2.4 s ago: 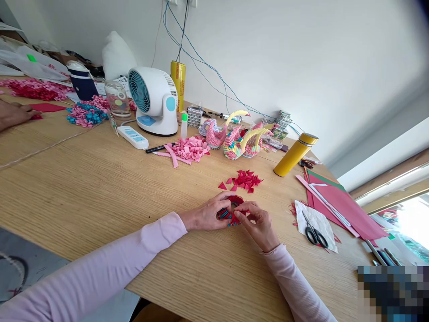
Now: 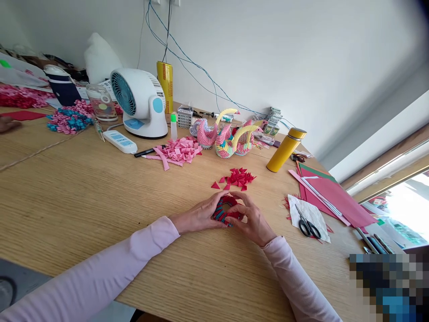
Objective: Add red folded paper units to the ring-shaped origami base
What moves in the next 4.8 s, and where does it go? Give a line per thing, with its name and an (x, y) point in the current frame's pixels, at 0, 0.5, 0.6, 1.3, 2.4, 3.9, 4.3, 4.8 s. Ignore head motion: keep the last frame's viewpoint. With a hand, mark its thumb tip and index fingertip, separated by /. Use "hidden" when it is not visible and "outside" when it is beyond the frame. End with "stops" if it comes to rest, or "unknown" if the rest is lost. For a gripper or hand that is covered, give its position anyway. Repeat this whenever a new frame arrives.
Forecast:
red folded paper unit: hidden hidden hidden hidden hidden hidden (234, 212) (242, 206)
left hand: (227, 229)/(232, 193) (228, 229)/(232, 193) (228, 229)/(232, 193) (229, 229)/(233, 194) (231, 227)/(233, 198) (231, 227)/(233, 198) (232, 220)/(233, 192) (229, 205)/(234, 205)
right hand: (227, 218)/(226, 215) (228, 216)/(226, 215) (229, 215)/(227, 215) (230, 213)/(229, 214) (228, 214)/(227, 215) (227, 216)/(227, 214) (226, 218)/(225, 212) (248, 207)/(245, 203)

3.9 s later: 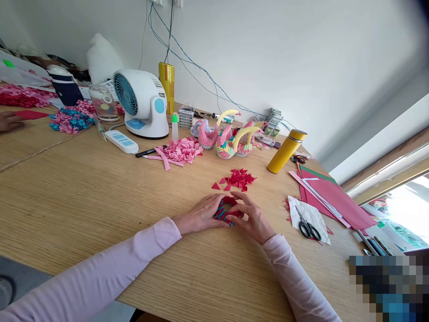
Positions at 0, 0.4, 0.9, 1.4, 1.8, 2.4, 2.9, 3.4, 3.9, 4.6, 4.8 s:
red folded paper unit: hidden (235, 213) (242, 207) (241, 203) (239, 206) (241, 203) (242, 204) stops
left hand: (231, 228)/(234, 199) (232, 221)/(234, 193) (229, 206)/(235, 206) (237, 206)/(237, 204) stops
right hand: (228, 217)/(227, 214) (226, 219)/(225, 213) (249, 208)/(246, 204) (246, 205)/(241, 210) (240, 206)/(240, 208) (243, 201)/(245, 201) (244, 204)/(245, 202) (243, 206)/(245, 203) (243, 206)/(246, 203) (243, 208)/(244, 205) (241, 207)/(243, 206)

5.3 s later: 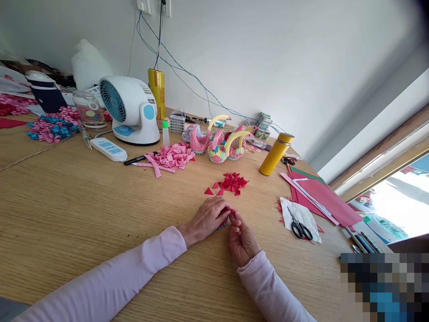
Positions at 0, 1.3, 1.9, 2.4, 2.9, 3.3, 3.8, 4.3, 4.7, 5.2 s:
red and blue origami ring: (222, 221) (216, 212) (214, 212) (213, 213) (214, 213) (213, 213) (214, 214) (215, 214) (215, 212) (223, 207)
red folded paper unit: (232, 212) (219, 221) (217, 221) (217, 221) (216, 221) (217, 221) (217, 221) (216, 220) (218, 219) (237, 197)
left hand: (230, 211)/(229, 212) (223, 231)/(220, 198) (217, 227)/(218, 218) (216, 227)/(215, 220) (217, 226)/(215, 219) (216, 225)/(216, 218) (216, 225)/(215, 218) (216, 225)/(217, 218) (217, 222)/(218, 215) (225, 217)/(225, 211)
right hand: (234, 212)/(236, 211) (220, 216)/(218, 213) (219, 218)/(218, 214) (219, 217)/(218, 214) (218, 218)/(216, 215) (219, 215)/(218, 214) (217, 215)/(216, 215) (217, 215)/(216, 214) (218, 213)/(218, 212) (240, 196)/(239, 195)

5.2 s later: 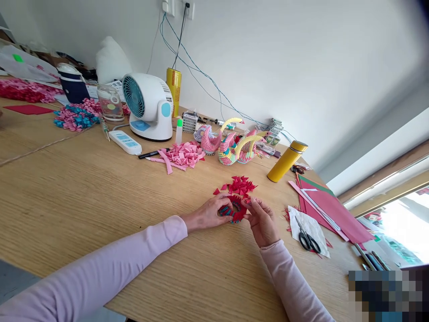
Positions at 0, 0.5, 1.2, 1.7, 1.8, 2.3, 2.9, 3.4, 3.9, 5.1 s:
red and blue origami ring: (233, 208) (233, 208) (239, 213) (242, 218) (241, 218) (241, 218) (241, 219) (242, 218) (241, 215) (237, 214)
red folded paper unit: (249, 200) (252, 201) (250, 204) (252, 217) (251, 216) (251, 217) (250, 217) (250, 216) (253, 210) (242, 219)
left hand: (234, 219)/(234, 213) (232, 219)/(233, 213) (243, 211)/(243, 209) (249, 214)/(249, 214) (250, 215)/(249, 214) (250, 215)/(249, 215) (249, 214)/(248, 215) (246, 215)/(248, 216) (251, 223)/(248, 209) (242, 225)/(242, 218)
right hand: (252, 200)/(251, 199) (253, 200)/(254, 200) (251, 203)/(252, 203) (253, 215)/(255, 215) (254, 216)/(256, 215) (254, 215)/(256, 215) (253, 216)/(255, 216) (253, 217)/(256, 217) (257, 210)/(257, 208) (243, 218)/(242, 213)

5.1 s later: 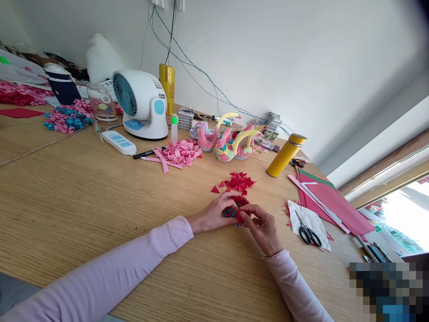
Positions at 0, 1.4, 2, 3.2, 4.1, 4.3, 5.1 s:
left hand: (240, 222)/(240, 215) (240, 223)/(239, 214) (237, 222)/(238, 214) (238, 225)/(237, 211) (238, 227)/(239, 206) (239, 226)/(240, 200) (238, 226)/(241, 199)

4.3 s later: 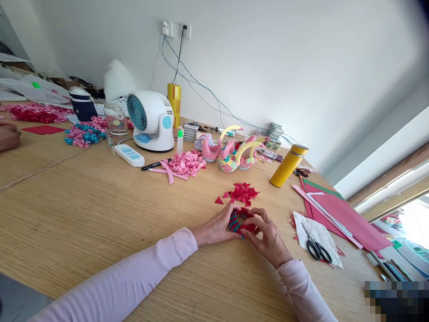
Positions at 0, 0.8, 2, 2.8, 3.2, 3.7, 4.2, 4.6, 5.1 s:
left hand: (244, 238)/(243, 211) (243, 238)/(245, 210) (242, 236)/(243, 228) (240, 236)/(243, 226) (244, 235)/(243, 227) (241, 237)/(242, 226) (243, 241)/(249, 208) stops

